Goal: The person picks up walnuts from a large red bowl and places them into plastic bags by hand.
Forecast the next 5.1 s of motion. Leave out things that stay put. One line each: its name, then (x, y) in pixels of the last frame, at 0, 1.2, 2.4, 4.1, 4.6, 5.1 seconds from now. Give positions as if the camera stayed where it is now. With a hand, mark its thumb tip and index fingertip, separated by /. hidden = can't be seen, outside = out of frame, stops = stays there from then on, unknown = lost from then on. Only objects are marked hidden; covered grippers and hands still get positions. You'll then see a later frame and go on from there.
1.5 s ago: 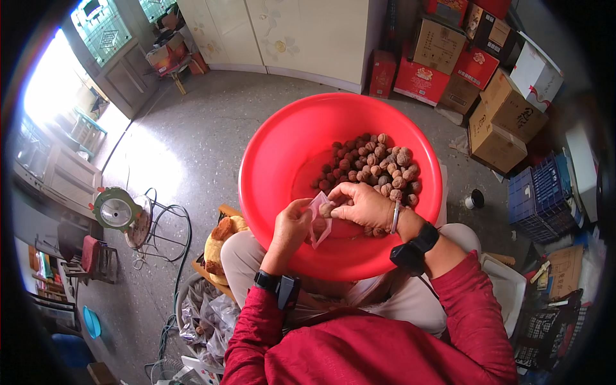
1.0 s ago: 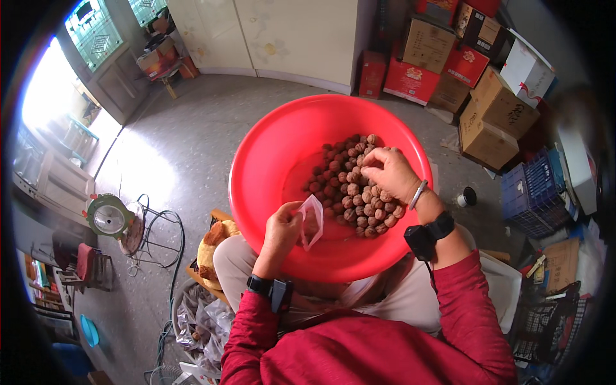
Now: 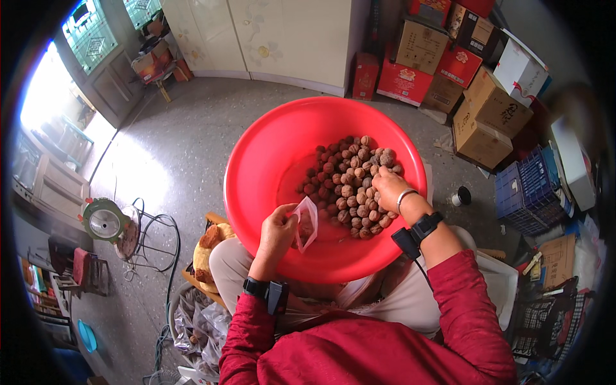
right hand: (384, 195)/(378, 188) (379, 185)/(377, 174) (346, 189)/(343, 179) (338, 204)/(339, 195) (333, 202)/(330, 194) (371, 190)/(376, 184)

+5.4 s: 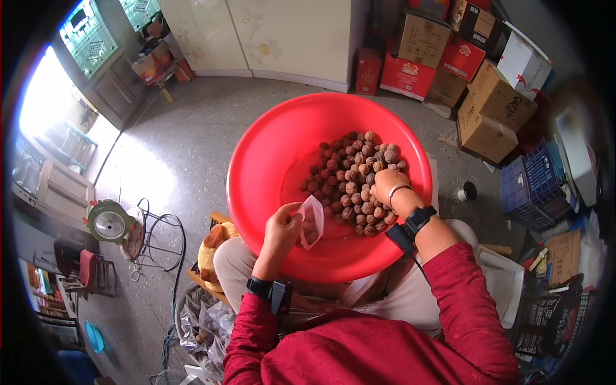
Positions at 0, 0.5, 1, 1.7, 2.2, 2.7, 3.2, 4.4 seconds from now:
brown walnut: hidden (370, 169) (343, 190) (316, 225) stops
brown walnut: hidden hidden hidden hidden hidden (362, 191) (332, 204) hidden
right hand: (373, 189)/(382, 185) (368, 181)/(369, 171) (346, 194)/(343, 188) (351, 183)/(353, 176) (377, 200)/(378, 191) (364, 194)/(362, 187) (331, 208)/(332, 202) (365, 198)/(372, 194)

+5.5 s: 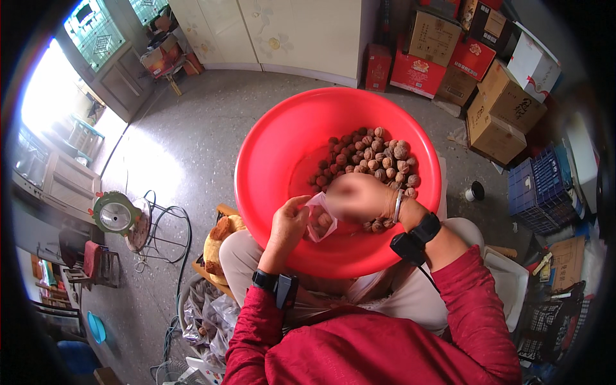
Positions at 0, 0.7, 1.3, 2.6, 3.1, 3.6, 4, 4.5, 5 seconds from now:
brown walnut: hidden hidden hidden hidden (366, 195) (323, 214) hidden hidden hidden
right hand: (336, 204)/(335, 196) (391, 193)/(387, 188) (389, 203)/(388, 193) (386, 211)/(386, 203) (367, 202)/(367, 198) (337, 203)/(339, 195) (356, 189)/(357, 184) (374, 206)/(378, 198) (375, 204)/(375, 198)

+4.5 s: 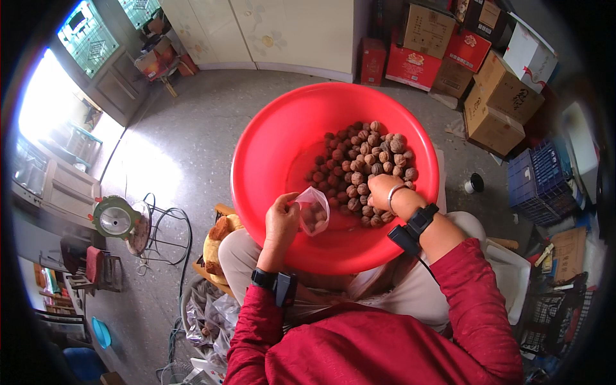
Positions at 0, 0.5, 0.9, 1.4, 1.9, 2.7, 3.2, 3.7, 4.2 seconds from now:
small clear plastic bag: (313, 213) (313, 212) (314, 213) (306, 210) (302, 199) (313, 216) (321, 220) (338, 216) (243, 206)
left hand: (296, 204)/(298, 196) (298, 204)/(298, 196) (298, 204)/(299, 196) (292, 210)/(294, 195) (285, 207)/(283, 186) (301, 217)/(293, 211) (311, 215)/(306, 214) (328, 209)/(323, 206) (226, 212)/(215, 216)
right hand: (372, 201)/(376, 192) (373, 199)/(373, 193) (331, 200)/(331, 184) (315, 239)/(317, 230) (317, 223)/(312, 219) (326, 210)/(322, 202) (331, 211)/(331, 207) (340, 201)/(341, 198) (346, 179)/(346, 173)

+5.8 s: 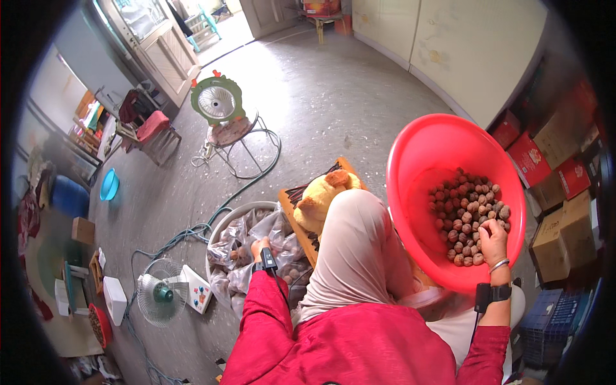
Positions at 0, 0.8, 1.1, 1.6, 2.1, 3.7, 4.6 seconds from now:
small clear plastic bag: hidden hidden hidden hidden (476, 364) (439, 224) (432, 227)
left hand: (256, 237)/(252, 239) (243, 207)/(230, 204) (292, 150)/(283, 138) (415, 187)/(419, 178) (419, 202)/(424, 197) (437, 227)/(436, 217) (424, 211)/(426, 209)
right hand: (483, 228)/(485, 227) (530, 248)/(529, 250) (530, 307)/(530, 309) (484, 359)/(487, 362) (483, 365)/(482, 367) (441, 221)/(438, 222) (465, 223)/(465, 221)

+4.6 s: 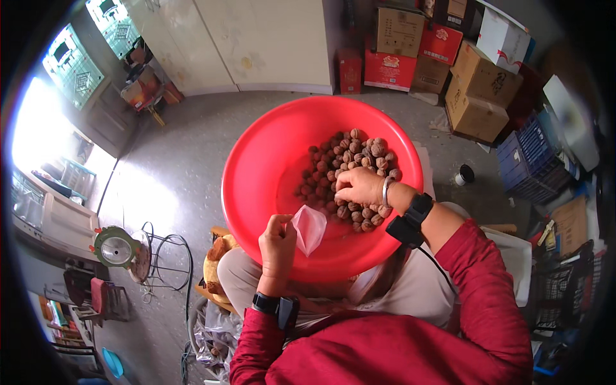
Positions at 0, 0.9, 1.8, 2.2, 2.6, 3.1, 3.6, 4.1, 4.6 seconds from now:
brown walnut: hidden hidden hidden hidden hidden hidden (313, 196) (310, 233) (310, 234)
right hand: (339, 196)/(341, 193) (355, 197)/(346, 190) (320, 205)/(318, 194) (340, 208)/(339, 203) (343, 214)/(338, 208) (338, 211)/(338, 204) (315, 201)/(314, 189) (344, 202)/(341, 196) (372, 216)/(366, 212)

